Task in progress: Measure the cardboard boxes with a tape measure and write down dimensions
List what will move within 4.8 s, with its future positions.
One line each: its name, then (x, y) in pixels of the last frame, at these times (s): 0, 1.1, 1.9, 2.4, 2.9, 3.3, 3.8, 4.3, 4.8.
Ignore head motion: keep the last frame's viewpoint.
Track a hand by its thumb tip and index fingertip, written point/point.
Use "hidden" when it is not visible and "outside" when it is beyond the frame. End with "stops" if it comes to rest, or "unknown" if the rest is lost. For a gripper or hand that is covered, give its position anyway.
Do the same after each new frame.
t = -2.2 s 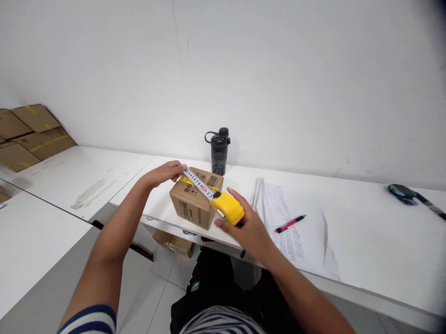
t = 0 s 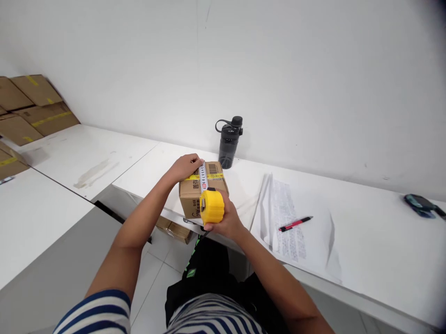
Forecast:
yellow tape measure: (212, 206) (260, 222) (258, 223) (257, 224) (282, 183) (260, 178) (260, 177) (357, 239) (315, 260)
small cardboard box with yellow tape: (200, 188) (200, 188) (215, 193) (217, 187) stops
left hand: (205, 159)/(198, 168) (261, 186)/(250, 185) (201, 204)/(186, 179) (239, 212)/(228, 223) (191, 170)/(181, 180) (201, 176)/(191, 183) (201, 174)/(193, 183) (248, 258)/(242, 248) (312, 266)/(290, 247)
right hand: (201, 228)/(206, 192) (252, 241)/(251, 203) unknown

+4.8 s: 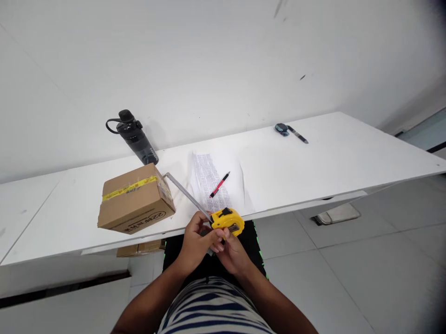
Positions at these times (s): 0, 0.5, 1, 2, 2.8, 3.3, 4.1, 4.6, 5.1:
yellow tape measure: (227, 222) (227, 218) (225, 218) (210, 218) (202, 190) stops
red and black pen: (220, 185) (220, 185) (220, 185) (220, 185) (256, 172) (249, 201) (244, 191) stops
left hand: (224, 230)/(212, 221) (223, 226)/(214, 219) (221, 227)/(212, 220) (201, 217)/(198, 209) (197, 192)/(193, 181) (200, 199)/(195, 189) stops
right hand: (225, 228)/(219, 237) (225, 225)/(217, 230) (224, 226)/(216, 234) (205, 233)/(200, 228) (236, 175)/(231, 180) (223, 198)/(236, 211) (222, 192)/(236, 202) (224, 191)/(238, 200) (225, 191)/(240, 198)

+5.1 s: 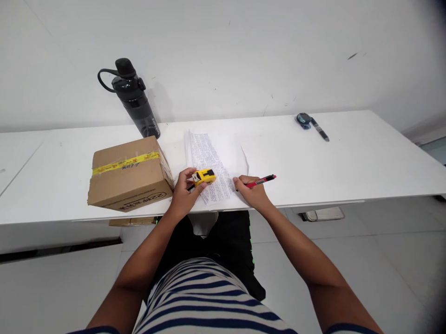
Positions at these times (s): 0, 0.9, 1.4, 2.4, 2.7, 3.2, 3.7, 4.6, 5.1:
yellow tape measure: (203, 176) (203, 178) (204, 180) (199, 202) (181, 214) (166, 228) (163, 232) (189, 147) (167, 152)
red and black pen: (256, 183) (254, 181) (254, 182) (215, 163) stops
left hand: (204, 184)/(195, 171) (200, 182)/(195, 173) (199, 183)/(199, 172) (179, 204)/(181, 186) (151, 215)/(153, 202) (96, 220)/(101, 202) (107, 214)/(103, 203) (47, 183)/(52, 196) (95, 179)/(95, 191)
right hand: (232, 180)/(247, 190) (234, 181)/(249, 190) (234, 181)/(248, 191) (186, 223)/(191, 181) (177, 221)/(176, 191) (176, 229)/(165, 206) (170, 234)/(158, 213) (188, 164)/(191, 142) (163, 166)/(167, 149)

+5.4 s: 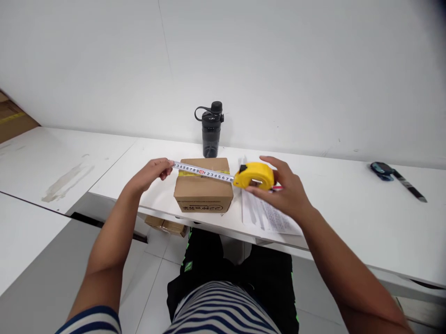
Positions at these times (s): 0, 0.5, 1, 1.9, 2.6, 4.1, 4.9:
yellow tape measure: (254, 176) (205, 207) (233, 204) (280, 206) (219, 164) (248, 182) (264, 211)
small cardboard box with yellow tape: (203, 186) (203, 186) (203, 186) (182, 181) (202, 171) stops
left hand: (175, 162)/(170, 171) (209, 157)/(203, 166) (219, 158)/(210, 162) (174, 192)/(167, 165) (201, 168)/(191, 182) (183, 158)/(176, 170) (272, 215)/(264, 203)
right hand: (245, 191)/(253, 161) (189, 217)/(194, 194) (225, 215)/(242, 188) (274, 207)/(291, 193) (214, 184)/(217, 149) (247, 196)/(250, 176) (291, 187)/(287, 181)

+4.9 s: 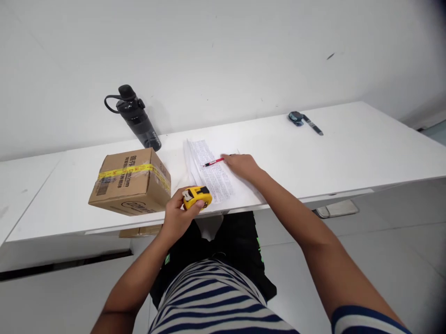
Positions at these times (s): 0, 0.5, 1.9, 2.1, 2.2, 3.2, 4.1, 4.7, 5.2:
yellow tape measure: (197, 198) (200, 183) (197, 182) (197, 182) (198, 182) (198, 182) (198, 182) (198, 181) (193, 186)
red and black pen: (217, 161) (254, 188) (257, 187) (258, 188) (258, 188) (258, 188) (261, 186) (260, 184) (253, 193)
left hand: (202, 199)/(198, 190) (208, 187)/(199, 176) (203, 188)/(191, 177) (203, 188)/(191, 177) (204, 188)/(191, 178) (204, 188)/(192, 178) (204, 187)/(193, 177) (204, 187)/(189, 179) (198, 190)/(191, 179)
right hand: (227, 162)/(225, 157) (239, 176)/(235, 191) (236, 183)/(249, 195) (236, 182)/(251, 194) (236, 183)/(252, 194) (236, 183)/(251, 195) (239, 181)/(252, 193) (239, 181)/(250, 194) (236, 180)/(234, 182)

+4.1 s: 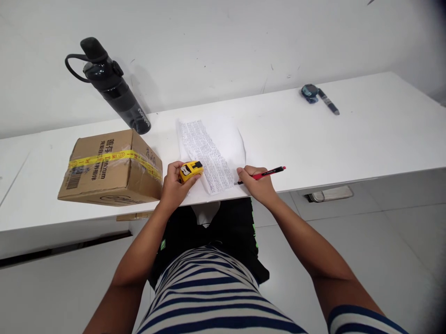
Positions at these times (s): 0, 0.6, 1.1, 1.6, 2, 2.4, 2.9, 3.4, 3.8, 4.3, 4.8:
yellow tape measure: (191, 171) (190, 170) (184, 176) (123, 329) (114, 264) (155, 175) (140, 156) (98, 253) (92, 219) (114, 217) (168, 201)
small cardboard box with yellow tape: (111, 168) (111, 168) (111, 168) (111, 168) (111, 168) (111, 168) (111, 168) (111, 168) (111, 168) (111, 168) (103, 183)
red and black pen: (262, 175) (261, 174) (252, 184) (201, 159) stops
left hand: (198, 177)/(184, 165) (197, 176)/(180, 168) (190, 180)/(182, 168) outside/(98, 301) (80, 306)/(102, 253) outside/(5, 215) (63, 176)/(82, 187) (54, 128)/(67, 143) (103, 142)/(109, 157) (58, 131)/(75, 141) (129, 217)/(122, 171)
right hand: (237, 169)/(251, 184) (237, 170)/(249, 184) (235, 169)/(232, 171) (193, 207)/(193, 169) (116, 279)/(108, 246) (160, 189)/(163, 147) (135, 169)/(135, 134) (73, 279)/(33, 259) (41, 269)/(61, 191) (102, 241)/(92, 190) (158, 217)/(169, 185)

